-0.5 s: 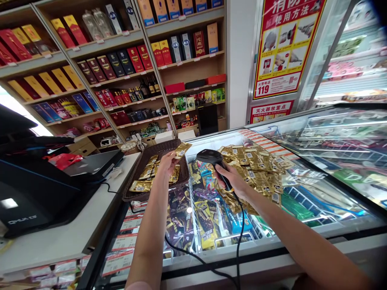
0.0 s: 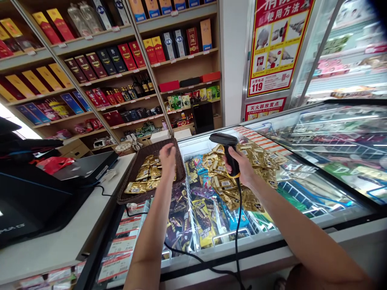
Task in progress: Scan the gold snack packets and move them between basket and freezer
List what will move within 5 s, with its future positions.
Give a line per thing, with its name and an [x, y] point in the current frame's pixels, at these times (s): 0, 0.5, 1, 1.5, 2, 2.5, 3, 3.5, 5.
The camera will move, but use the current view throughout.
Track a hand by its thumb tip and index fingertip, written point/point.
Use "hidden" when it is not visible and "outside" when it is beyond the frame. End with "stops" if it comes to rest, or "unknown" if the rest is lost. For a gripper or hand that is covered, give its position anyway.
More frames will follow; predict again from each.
black barcode scanner: [229, 149] [229, 150] [227, 151] [227, 151] [226, 152] [228, 150] [220, 156] [216, 159] [229, 150]
gold snack packet: hidden hidden hidden hidden [219, 173] [207, 158] [183, 145] [185, 145] hidden
right hand: [229, 149]/[227, 156] [228, 149]/[226, 155] [228, 150]/[226, 157] [227, 150]/[226, 158] [226, 151]/[225, 159] [228, 151]/[226, 156] [221, 157]/[220, 164] [217, 160]/[216, 167] [230, 148]/[227, 156]

